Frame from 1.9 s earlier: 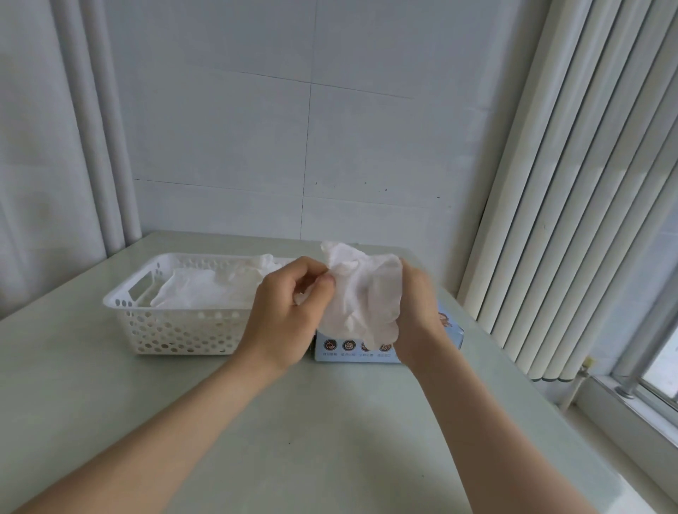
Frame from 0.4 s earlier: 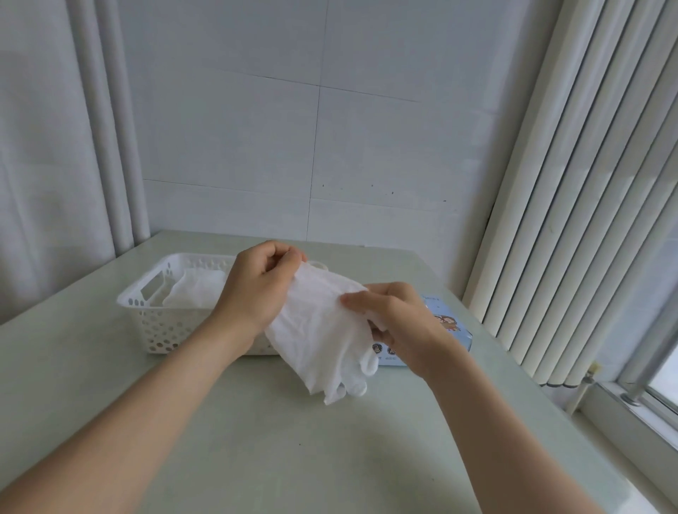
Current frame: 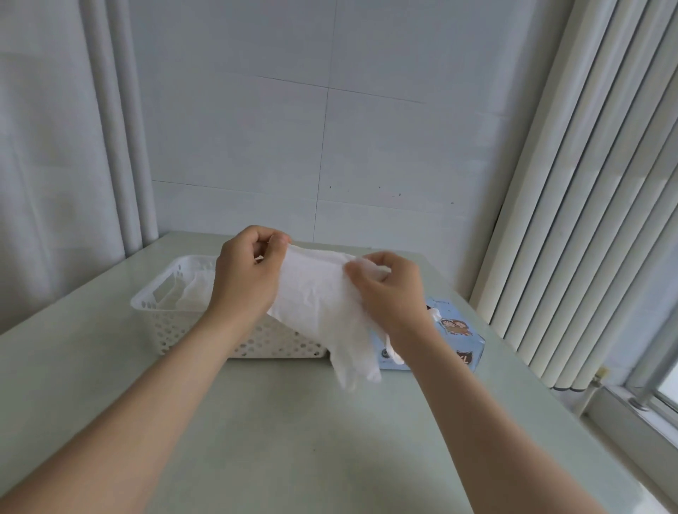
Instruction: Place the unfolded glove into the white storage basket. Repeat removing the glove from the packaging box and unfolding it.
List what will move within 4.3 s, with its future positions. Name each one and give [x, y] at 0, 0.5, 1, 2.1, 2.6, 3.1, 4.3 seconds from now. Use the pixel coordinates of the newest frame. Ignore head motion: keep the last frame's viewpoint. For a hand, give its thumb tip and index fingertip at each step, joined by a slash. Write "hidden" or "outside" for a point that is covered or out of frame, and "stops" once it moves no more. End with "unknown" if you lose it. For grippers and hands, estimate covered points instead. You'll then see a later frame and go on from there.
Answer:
white disposable glove: [328, 302] [277, 282] [261, 291] hidden hidden hidden hidden
white disposable glove: hidden hidden hidden hidden [384, 316] [396, 288] [356, 342]
left hand: [279, 233]/[287, 239] [220, 240]/[209, 232] [228, 275]/[249, 275] [327, 307]/[330, 298] [364, 338]/[353, 330] [364, 339]/[357, 329] [348, 298]/[361, 283]
right hand: [354, 263]/[357, 268] [287, 240]/[301, 232] [263, 287]/[260, 260] [368, 295]/[355, 277] [407, 318]/[402, 327] [430, 271]/[420, 275] [349, 294]/[360, 282]

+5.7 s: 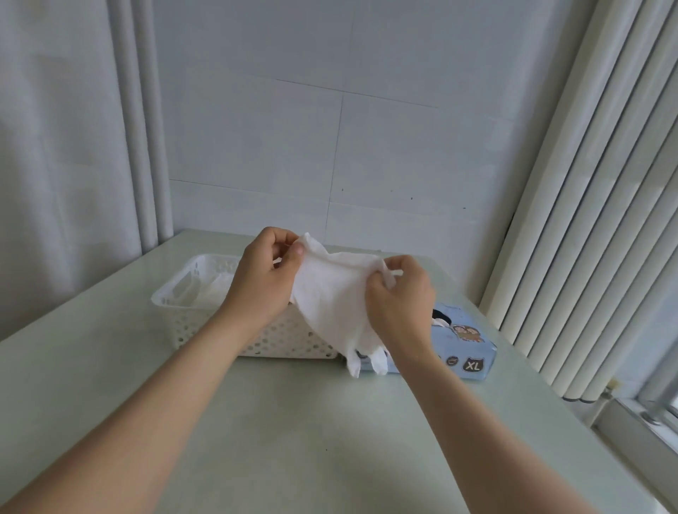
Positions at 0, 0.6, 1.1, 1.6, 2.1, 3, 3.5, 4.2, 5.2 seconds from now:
white disposable glove: [337, 299] [278, 278] [269, 294] [284, 291] [286, 292] hidden hidden hidden hidden
white disposable glove: hidden hidden hidden hidden hidden [392, 319] [396, 322] [408, 298] [424, 300]
left hand: [298, 241]/[299, 242] [217, 237]/[217, 239] [237, 280]/[265, 289] [239, 284]/[258, 300] [248, 290]/[240, 306] [355, 321]/[365, 307] [389, 343]/[371, 334] [387, 340]/[375, 335] [408, 303]/[401, 289]
right hand: [382, 273]/[382, 266] [305, 254]/[321, 241] [267, 306]/[269, 285] [333, 296]/[299, 291] [318, 301]/[297, 280] [413, 314]/[402, 309] [418, 326]/[417, 328] [436, 279]/[428, 287] [470, 266]/[450, 266]

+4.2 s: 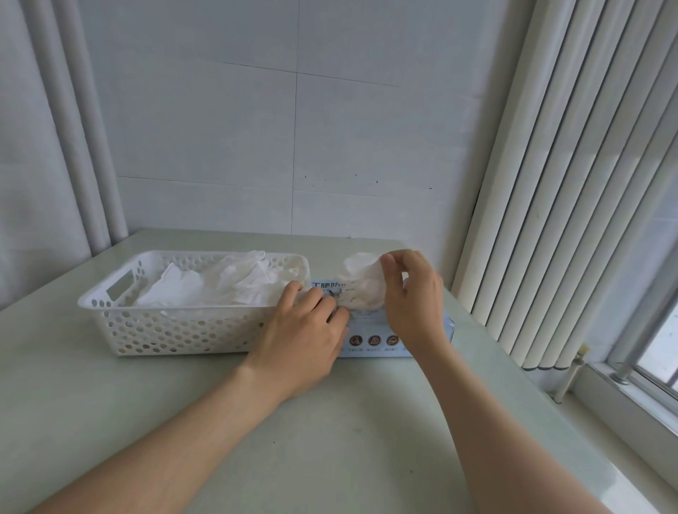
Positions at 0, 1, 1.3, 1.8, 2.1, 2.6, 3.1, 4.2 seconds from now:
white disposable glove: [363, 280] [371, 279] [363, 277] [318, 316] [305, 329] [298, 286] [266, 252] [245, 291]
left hand: [342, 325]/[332, 320] [349, 282]/[348, 270] [332, 268]/[338, 282] [296, 280]/[304, 275] [292, 274]/[305, 282] [269, 227]/[253, 251] [223, 199]/[221, 222] [238, 302]/[235, 277]
right hand: [390, 258]/[382, 267] [419, 241]/[399, 242] [400, 265]/[394, 272] [360, 283]/[362, 272] [323, 291]/[319, 275] [338, 251]/[324, 256] [307, 196]/[314, 212] [261, 308]/[255, 283]

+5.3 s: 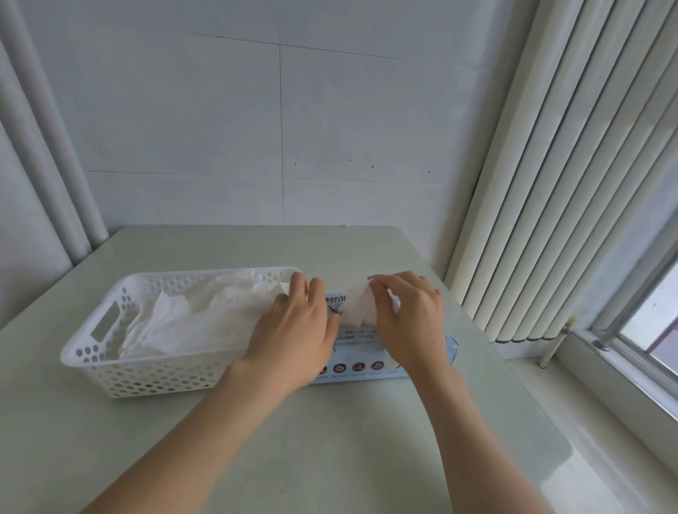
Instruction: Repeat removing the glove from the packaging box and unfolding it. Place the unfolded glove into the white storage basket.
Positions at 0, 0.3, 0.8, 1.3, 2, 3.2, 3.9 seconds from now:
white disposable glove: [362, 305] [380, 291] [308, 253] [295, 269] [285, 287] [240, 306] [235, 315]
left hand: [334, 312]/[315, 302] [329, 300]/[307, 294] [302, 231]/[307, 246] [273, 244]/[271, 236] [246, 221]/[257, 242] [174, 261]/[175, 272] [213, 304]/[212, 289]
right hand: [381, 280]/[372, 280] [412, 256]/[401, 264] [340, 211]/[333, 222] [322, 250]/[334, 244] [306, 271]/[286, 260] [244, 264]/[268, 258] [246, 333]/[243, 298]

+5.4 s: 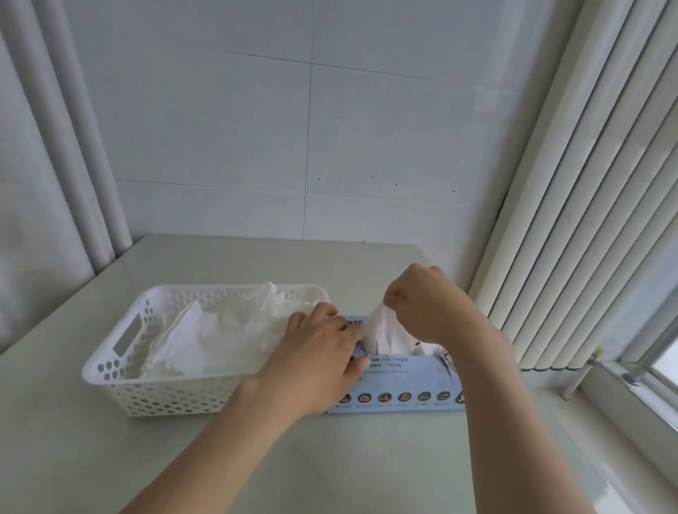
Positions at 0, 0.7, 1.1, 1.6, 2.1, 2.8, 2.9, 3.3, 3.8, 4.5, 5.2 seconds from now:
white disposable glove: [387, 330] [356, 275] [338, 294] [323, 319] [337, 306] [264, 329] [259, 332] [250, 335] [233, 337] [279, 338] hidden
left hand: [366, 352]/[355, 341] [335, 263]/[340, 257] [324, 259]/[336, 268] [330, 263]/[314, 274] [285, 220]/[291, 243] [197, 275]/[184, 287] [194, 283]/[173, 291] [209, 304]/[187, 285] [176, 321]/[184, 298] [256, 325]/[257, 324] [378, 366]/[357, 332]
right hand: [401, 297]/[395, 321] [376, 252]/[365, 269] [370, 287]/[346, 272] [337, 289]/[324, 283] [376, 302]/[367, 314] [272, 297]/[292, 286] [270, 306]/[290, 285] [275, 325]/[272, 287] [272, 347]/[259, 311] [300, 317]/[289, 315] [399, 335]/[409, 352]

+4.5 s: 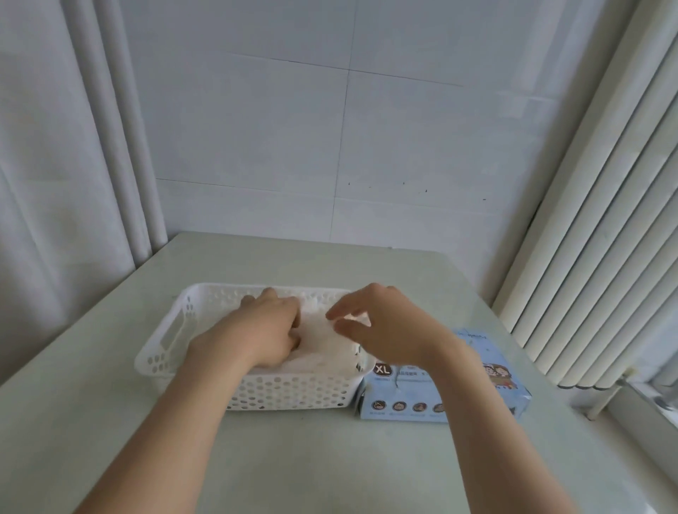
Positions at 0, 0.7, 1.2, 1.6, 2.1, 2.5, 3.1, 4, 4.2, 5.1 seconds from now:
white disposable glove: hidden [423, 351] [426, 329] [434, 281] [401, 286] [377, 319] [373, 303] [374, 309] [382, 309] [353, 307]
left hand: [294, 327]/[295, 326] [417, 375]/[393, 339] [416, 377]/[395, 341] [408, 343]/[403, 343] [377, 273]/[386, 289] [338, 254]/[345, 273] [320, 237]/[325, 255] [328, 231]/[328, 244] [326, 233]/[330, 245] [295, 222]/[299, 238]
right hand: [340, 322]/[329, 319] [436, 345]/[449, 363] [448, 288]/[432, 297] [468, 242]/[447, 250] [425, 275]/[408, 257] [375, 281]/[369, 286] [402, 268]/[404, 255] [416, 291]/[415, 305] [423, 271]/[424, 278] [401, 300]/[404, 307]

